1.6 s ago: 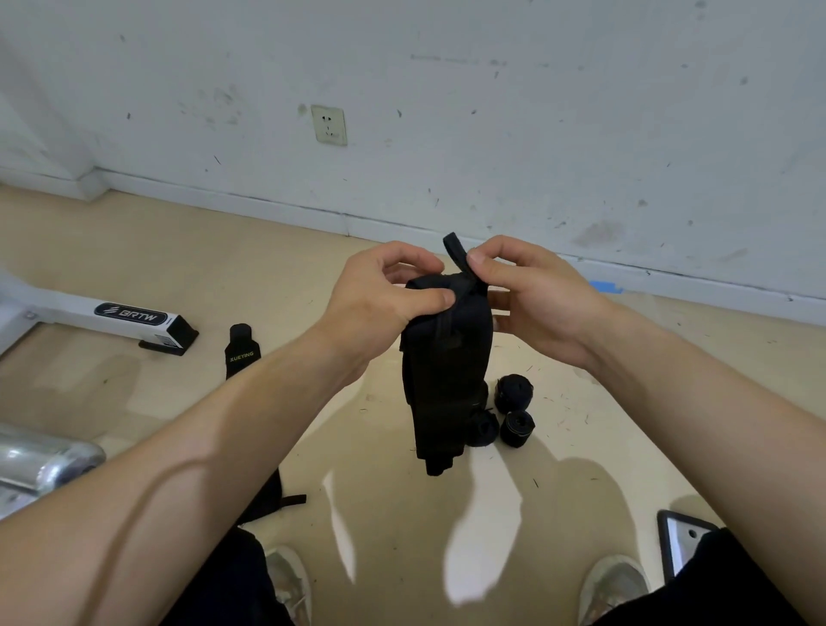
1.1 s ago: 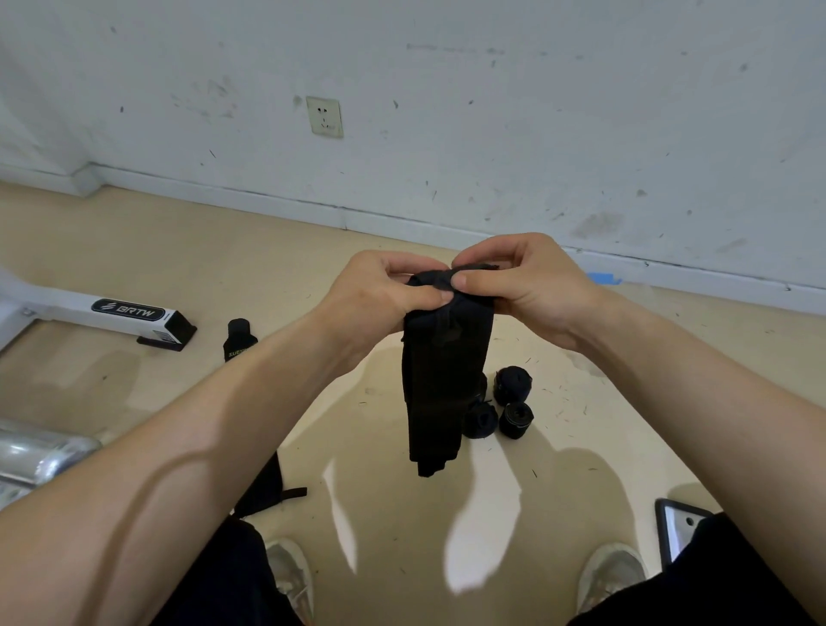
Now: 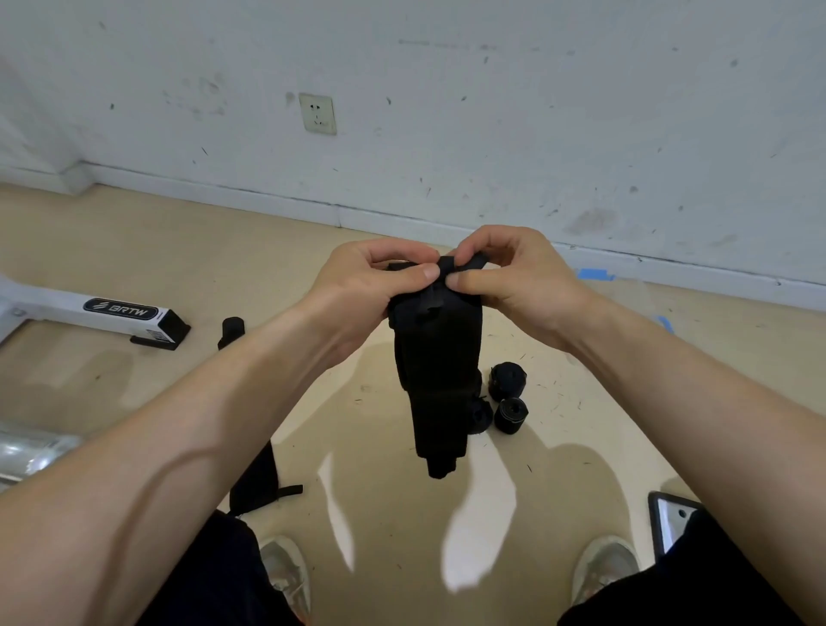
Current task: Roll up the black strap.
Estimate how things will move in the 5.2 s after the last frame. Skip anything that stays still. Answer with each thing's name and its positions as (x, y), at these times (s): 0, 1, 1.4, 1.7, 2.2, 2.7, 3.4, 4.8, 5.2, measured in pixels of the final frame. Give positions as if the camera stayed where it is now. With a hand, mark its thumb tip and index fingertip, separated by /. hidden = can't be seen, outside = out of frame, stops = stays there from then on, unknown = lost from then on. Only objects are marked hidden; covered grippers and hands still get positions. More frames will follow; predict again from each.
black wrist strap: (438, 346) (438, 344) (430, 336) (451, 337) (431, 335) (447, 336) (437, 327) (452, 327) (446, 332)
left hand: (433, 275)/(434, 264) (434, 252)/(444, 264) (434, 282)/(434, 258) (438, 281)/(433, 275) (435, 259)/(445, 274) (432, 280)/(428, 259) (441, 259)/(433, 258) (436, 265)/(430, 260) (447, 304)/(441, 272)
right hand: (450, 283)/(456, 268) (452, 283)/(450, 254) (449, 273)/(453, 270) (448, 278)/(460, 266) (451, 287)/(467, 265) (456, 272)/(452, 259) (454, 287)/(457, 261) (457, 258)/(449, 256) (465, 262)/(451, 274)

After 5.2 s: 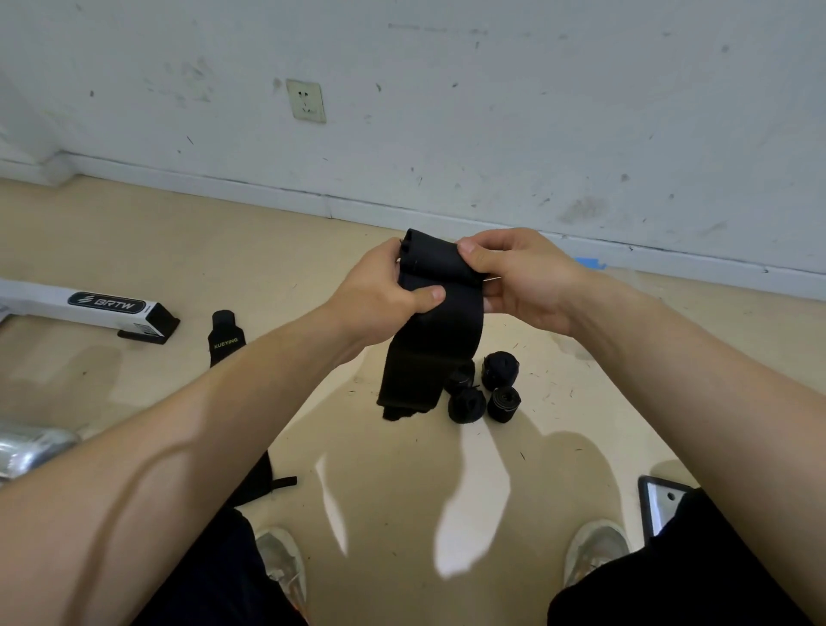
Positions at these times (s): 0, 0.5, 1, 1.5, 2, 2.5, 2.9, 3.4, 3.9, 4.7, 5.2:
black wrist strap: (439, 320) (450, 329) (427, 333) (432, 328) (418, 343) (418, 341) (425, 338) (432, 332) (418, 345) (437, 339) (439, 334)
left hand: (439, 291)/(433, 260) (426, 293)/(444, 277) (420, 242)/(437, 275) (425, 269)/(426, 261) (430, 288)/(430, 293) (428, 265)/(433, 290) (430, 282)/(426, 271) (429, 249)/(431, 269) (401, 232)/(393, 246) (437, 266)/(426, 236) (452, 267)/(439, 275)
right hand: (457, 249)/(444, 261) (444, 259)/(449, 252) (431, 277)/(438, 262) (439, 264)/(437, 255) (436, 287)/(444, 262) (434, 295)/(439, 272) (443, 264)/(447, 265) (443, 277)/(449, 258) (421, 299)/(410, 292) (462, 227)/(438, 249) (448, 257)/(447, 247)

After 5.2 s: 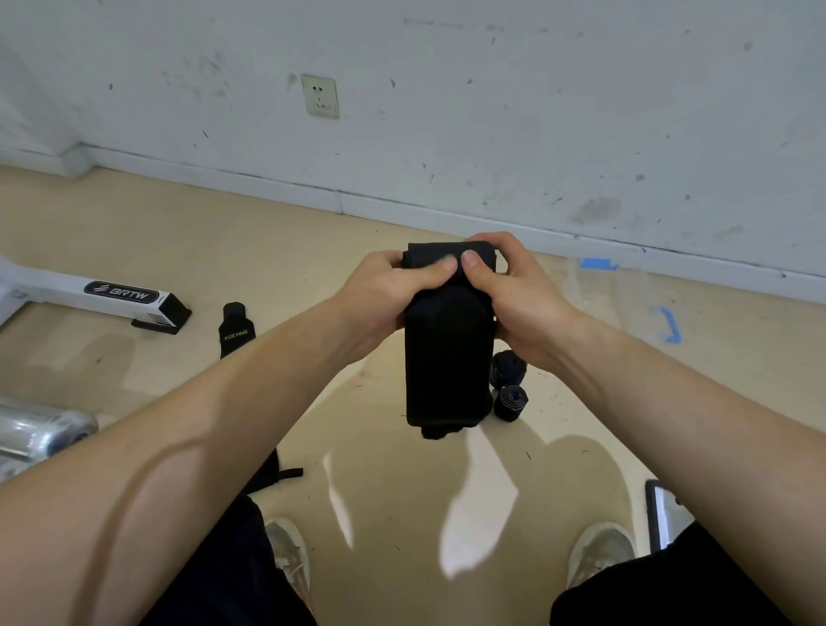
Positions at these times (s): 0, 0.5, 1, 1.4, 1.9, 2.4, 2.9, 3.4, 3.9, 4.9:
black wrist strap: (449, 329) (442, 326) (435, 319) (445, 324) (444, 316) (438, 315) (447, 322) (461, 310) (482, 312) (439, 313)
left hand: (464, 262)/(451, 270) (446, 270)/(433, 241) (445, 250)/(432, 250) (462, 239)/(445, 260) (447, 259)/(435, 243) (446, 251)/(437, 251) (451, 259)/(452, 261) (439, 270)/(453, 292) (482, 321)/(477, 320) (451, 246)/(462, 279)
right hand: (460, 252)/(459, 242) (458, 242)/(454, 249) (460, 243)/(453, 244) (457, 252)/(457, 248) (460, 241)/(453, 242) (448, 253)/(453, 239) (458, 249)/(453, 247) (500, 220)/(471, 250) (506, 235)/(485, 266) (444, 290)/(471, 251)

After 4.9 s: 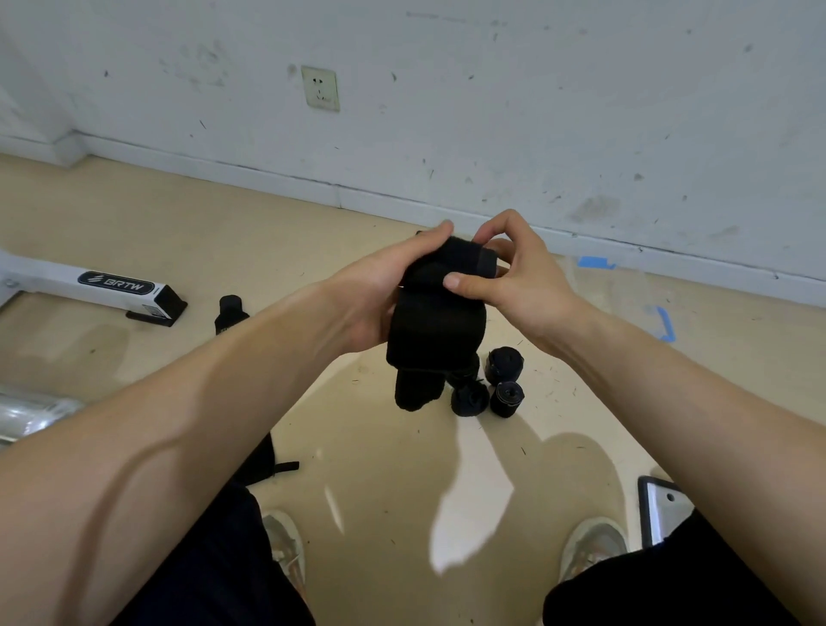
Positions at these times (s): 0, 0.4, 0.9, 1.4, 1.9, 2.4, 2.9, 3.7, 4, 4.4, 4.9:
black wrist strap: (440, 306) (409, 270) (392, 254) (394, 248) (435, 289) (444, 306) (432, 310) (437, 291) (441, 287) (444, 290) (425, 259)
left hand: (454, 239)/(464, 273) (398, 208)/(414, 223) (366, 182)/(378, 194) (359, 174)/(379, 191) (434, 221)/(426, 226) (458, 271)/(440, 246) (438, 238)/(450, 253) (448, 241)/(434, 243) (454, 254)/(432, 224) (450, 237)/(459, 258) (414, 223)/(422, 234)
right hand: (445, 283)/(473, 245) (425, 276)/(419, 294) (422, 291)/(421, 312) (419, 306)/(434, 295) (444, 247)/(453, 234) (454, 235)/(457, 244) (439, 266)/(451, 243) (456, 257)/(456, 234) (462, 233)/(451, 245) (455, 250)/(459, 246) (455, 256)/(461, 273)

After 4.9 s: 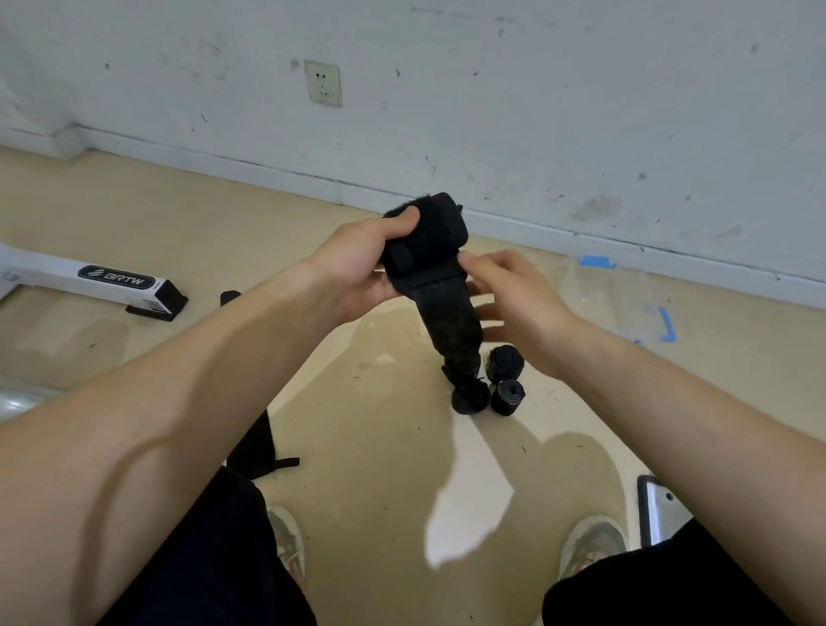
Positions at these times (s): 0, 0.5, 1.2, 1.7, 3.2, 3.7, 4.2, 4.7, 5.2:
black wrist strap: (430, 256) (423, 238) (443, 275) (441, 268) (438, 272) (425, 272) (454, 278) (466, 275) (475, 296)
left hand: (419, 219)/(427, 230) (404, 205)/(415, 216) (471, 251)/(430, 221) (430, 266)/(417, 220) (451, 264)/(429, 238) (437, 257)/(419, 268) (466, 266)/(465, 282) (454, 235)/(484, 276) (479, 280)/(491, 285)
right hand: (460, 252)/(466, 270) (453, 295)/(456, 289) (477, 287)/(476, 279) (478, 284)/(480, 275) (468, 281)/(474, 279) (494, 305)/(460, 281) (473, 253)/(470, 256) (480, 244)/(487, 250) (477, 244)/(499, 246)

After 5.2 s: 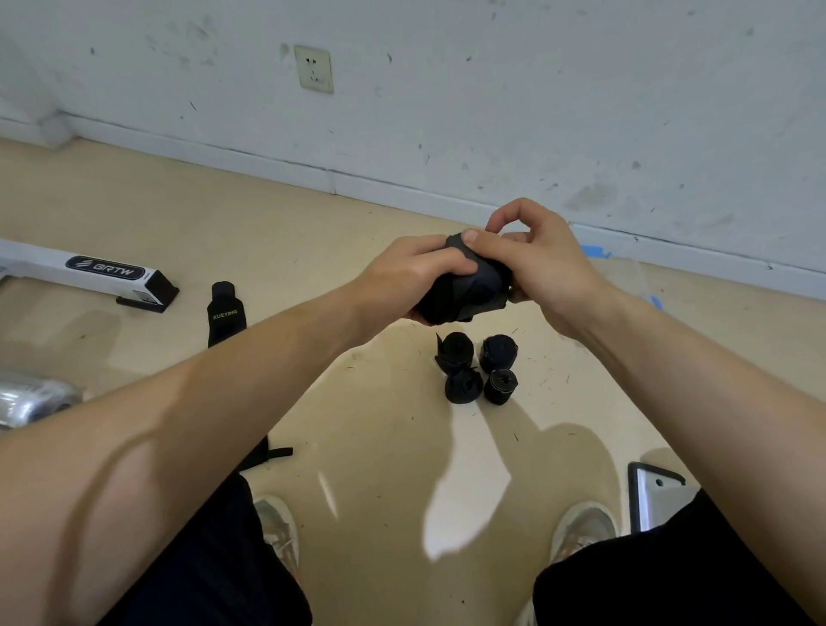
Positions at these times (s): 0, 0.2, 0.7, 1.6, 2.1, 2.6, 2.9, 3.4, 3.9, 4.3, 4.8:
black wrist strap: (465, 283) (463, 293) (441, 286) (433, 304) (416, 345) (415, 356) (419, 357) (411, 367) stops
black wrist strap with yellow lettering: (226, 319) (226, 319) (226, 319) (226, 319) (226, 319) (226, 319) (226, 319) (226, 319) (226, 319) (199, 345) (213, 342)
left hand: (467, 266)/(480, 271) (468, 248)/(474, 283) (430, 253)/(440, 270) (426, 276)/(432, 294) (392, 345)/(387, 350) (395, 364)/(397, 355) (400, 366)/(405, 355) (298, 413)/(302, 414) (238, 450)/(206, 457) (251, 443)/(250, 446) (283, 385)/(281, 375)
right hand: (465, 229)/(488, 232) (457, 234)/(488, 247) (440, 301)/(440, 243) (434, 300)/(439, 285) (399, 363)/(426, 343) (410, 368)/(420, 352) (411, 375)/(418, 355) (360, 411)/(373, 401) (283, 444)/(289, 428) (273, 442)/(284, 433) (317, 380)/(315, 379)

